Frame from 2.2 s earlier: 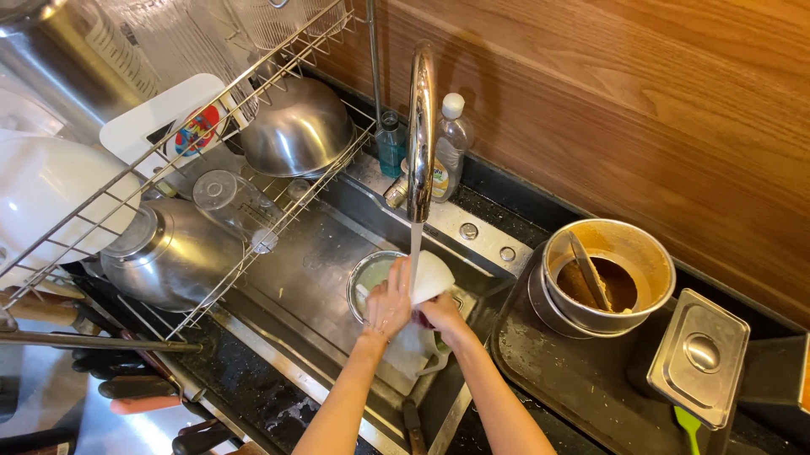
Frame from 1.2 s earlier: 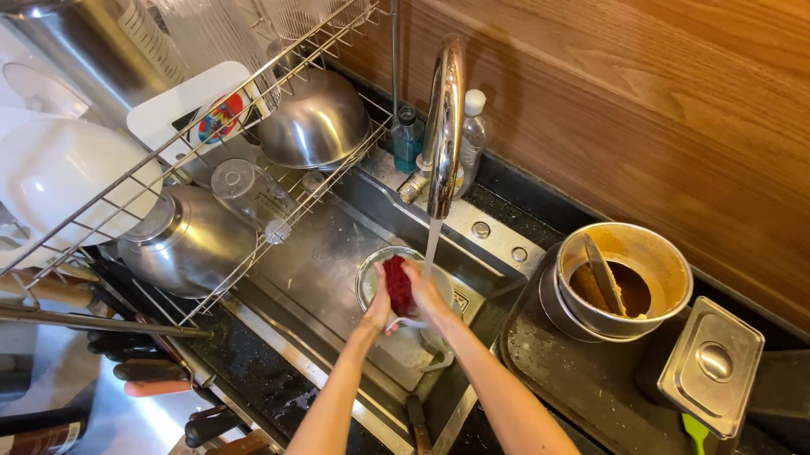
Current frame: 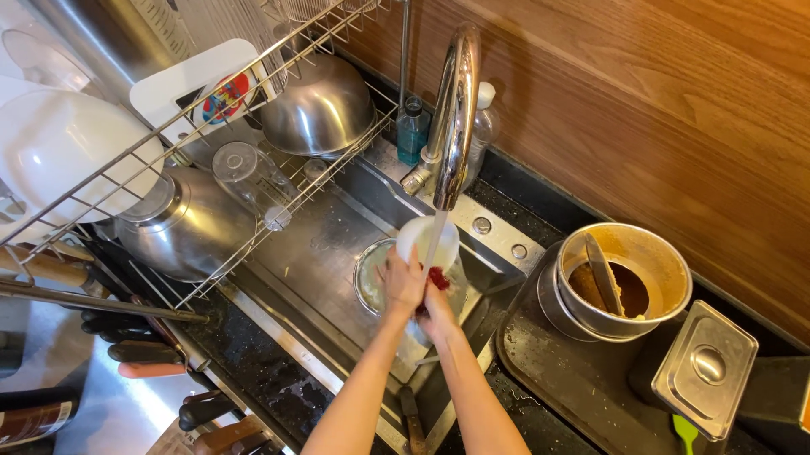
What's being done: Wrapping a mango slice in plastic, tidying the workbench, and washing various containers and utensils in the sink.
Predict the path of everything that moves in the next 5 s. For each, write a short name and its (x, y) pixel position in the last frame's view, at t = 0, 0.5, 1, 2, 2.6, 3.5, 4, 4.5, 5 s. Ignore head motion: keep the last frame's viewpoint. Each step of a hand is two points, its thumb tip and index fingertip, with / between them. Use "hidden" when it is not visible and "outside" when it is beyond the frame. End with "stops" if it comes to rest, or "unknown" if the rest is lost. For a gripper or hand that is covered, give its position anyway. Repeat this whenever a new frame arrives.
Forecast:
white plastic measuring jug: (427, 244) (403, 249) (395, 281) (406, 257) (397, 286) (416, 325) (410, 282) (443, 275) (376, 271)
red dishcloth: (437, 279) (423, 307) (393, 275) (431, 294) (424, 295) (424, 277) (451, 300) (433, 346) (384, 357)
left hand: (418, 252)/(395, 238) (409, 267)/(425, 274) (384, 281)/(402, 283) (404, 285)/(398, 299) (397, 324)/(383, 328) (393, 315)/(388, 322) (399, 301)/(398, 313) (424, 283)/(416, 290) (402, 269)/(403, 269)
right hand: (420, 273)/(410, 271) (423, 319)/(428, 289) (390, 280)/(396, 262) (450, 290)/(429, 282) (407, 293)/(414, 283) (430, 268)/(423, 275) (449, 288)/(444, 286) (438, 332)/(426, 327) (409, 308)/(403, 313)

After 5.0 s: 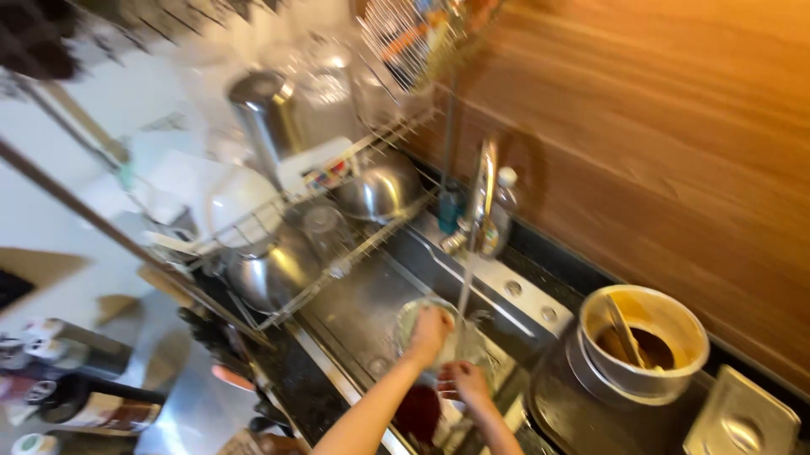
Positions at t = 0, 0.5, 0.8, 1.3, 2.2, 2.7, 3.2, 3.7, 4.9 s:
white plastic measuring jug: (424, 324) (346, 216) (238, 194) (250, 201) stops
wooden-handled offset spatula: hidden hidden hidden outside (466, 348) (477, 418) (473, 378) (441, 324) (299, 350)
left hand: (447, 323)/(448, 324) (354, 300)/(357, 286) (254, 239)/(257, 234) (439, 308)/(435, 309) (461, 332)/(471, 338) (462, 344)/(471, 351) (462, 334)/(476, 342) (439, 323)/(447, 324) (458, 323)/(464, 327)
right hand: (450, 363)/(443, 368) (458, 356)/(452, 351) (458, 350)/(452, 348) (443, 430)/(461, 431) (466, 337)/(465, 339) (475, 395)/(469, 400) (472, 359)/(466, 365) (464, 347)/(461, 356) (339, 343)/(348, 345)

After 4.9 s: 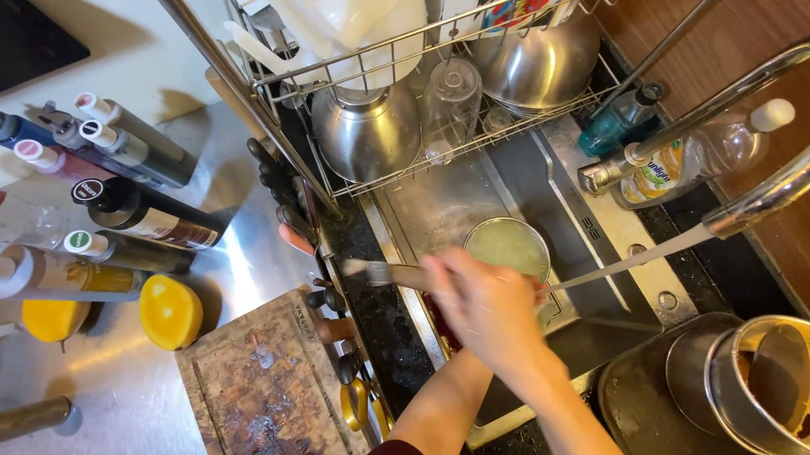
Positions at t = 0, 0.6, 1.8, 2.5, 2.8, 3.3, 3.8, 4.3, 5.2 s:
white plastic jug with green residue: hidden (552, 328) (606, 256) (569, 292) (588, 291) (598, 277) (628, 273) (635, 268) (584, 268)
red dishcloth: (439, 316) (439, 316) (461, 322) (529, 353) (550, 294) (530, 267) (570, 258) (536, 307) (522, 279)
wooden-handled offset spatula: (395, 274) (372, 250) (353, 265) stops
left hand: (528, 267)/(531, 273) (537, 300)/(533, 309) (550, 281)/(551, 273) (518, 277)/(496, 259) (518, 259)/(498, 249) (512, 235)/(510, 265) (551, 250)/(538, 226) (570, 279)/(548, 235) (521, 244)/(499, 246)
right hand: (431, 267)/(437, 271) (372, 260)/(380, 254) (448, 341)/(454, 333) (528, 339)/(526, 329) (520, 259)/(520, 254) (509, 269)/(515, 243) (557, 259)/(570, 250) (546, 275)/(527, 268) (509, 270)/(511, 260)

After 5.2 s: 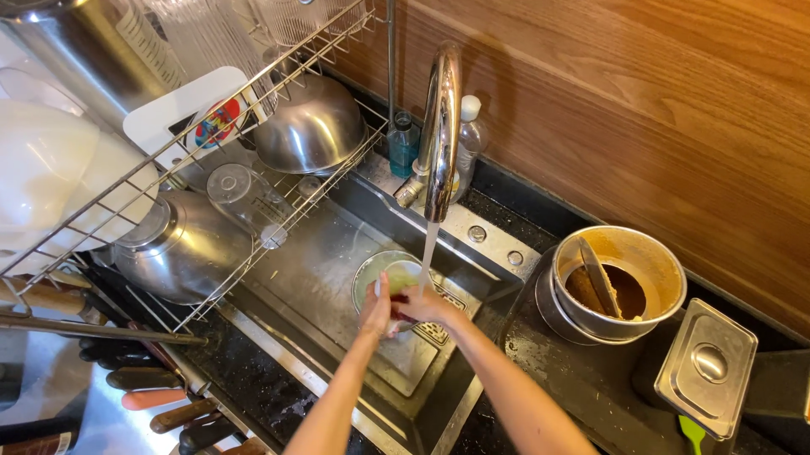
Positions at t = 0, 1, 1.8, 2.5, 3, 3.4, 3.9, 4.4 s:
white plastic jug with green residue: (402, 288) (413, 299) (413, 266) (421, 293) (432, 300) (407, 303) (398, 305) (413, 342)
red dishcloth: (400, 305) (411, 265) (438, 274) (413, 312) (437, 348) (427, 347) (423, 348) (436, 319)
left hand: (386, 274)/(378, 281) (403, 268)/(378, 265) (419, 270)/(385, 262) (400, 272)/(389, 284) (414, 290)/(400, 280) (407, 215)/(387, 193) (409, 212)/(401, 201) (377, 258)/(410, 255)
right hand: (390, 300)/(391, 289) (410, 275)/(411, 261) (416, 282)/(440, 266) (402, 286)/(390, 289) (443, 306)/(434, 312) (425, 317)/(418, 318) (423, 315)/(425, 317) (428, 341)/(446, 319)

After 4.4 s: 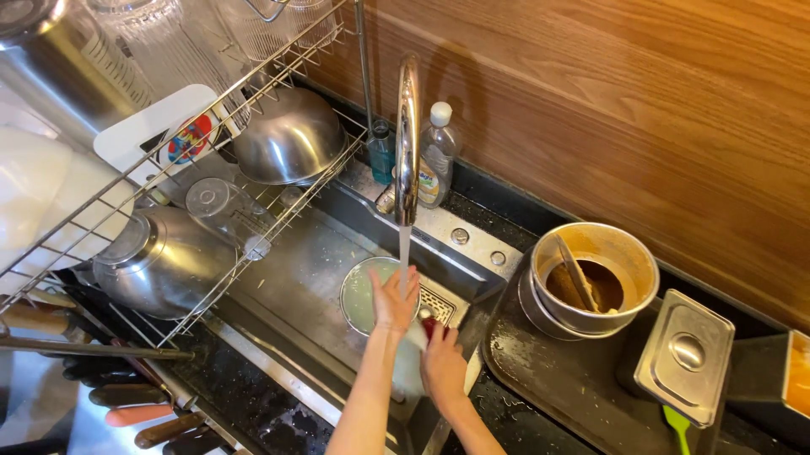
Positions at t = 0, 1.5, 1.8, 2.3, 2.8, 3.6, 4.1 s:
white plastic jug with green residue: (409, 351) (394, 374) (393, 374) (394, 372) (398, 369) (399, 364) (405, 315)
red dishcloth: (432, 327) (419, 347) (419, 347) (420, 346) (415, 341) (423, 335) (435, 347)
left hand: (370, 269)/(404, 264) (423, 312)/(405, 286) (424, 312)/(406, 286) (416, 320)/(413, 305) (411, 279)/(412, 283) (402, 270)/(416, 268) (398, 319)/(402, 314)
right hand: (424, 350)/(441, 327) (410, 366)/(423, 331) (410, 366)/(423, 331) (409, 365)/(424, 331) (411, 363)/(425, 327) (417, 351)/(431, 322) (426, 314)/(430, 313)

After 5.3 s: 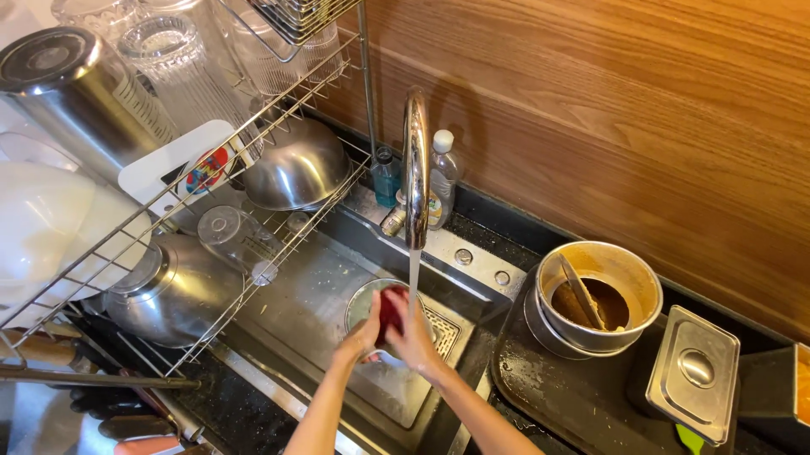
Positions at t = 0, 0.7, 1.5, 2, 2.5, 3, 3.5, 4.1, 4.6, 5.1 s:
white plastic jug with green residue: (390, 318) (410, 292) (411, 270) (381, 333) (165, 227) (52, 200) (97, 231) stops
red dishcloth: (392, 312) (425, 315) (422, 370) (422, 425) (422, 425) (422, 425) (426, 424) (422, 440) (412, 454) (452, 337)
small steel bowl: (378, 316) (378, 316) (378, 316) (378, 316) (378, 316) (378, 316) (378, 316) (410, 318) (441, 331) (413, 318)
left hand: (375, 293)/(387, 337) (416, 302)/(384, 277) (408, 286)/(422, 292) (404, 328)/(400, 322) (214, 361)/(205, 342) (85, 243)/(81, 232) (450, 335)/(449, 337) (421, 339)/(426, 334) (437, 341)/(473, 334) (413, 350)/(417, 342)
right hand: (390, 328)/(389, 295) (413, 310)/(404, 316) (416, 387)/(427, 357) (426, 323)/(418, 325) (407, 334)/(402, 338) (430, 297)/(421, 297) (412, 441)/(412, 405) outside/(417, 438) (416, 442)/(416, 428) (460, 322)/(457, 313)

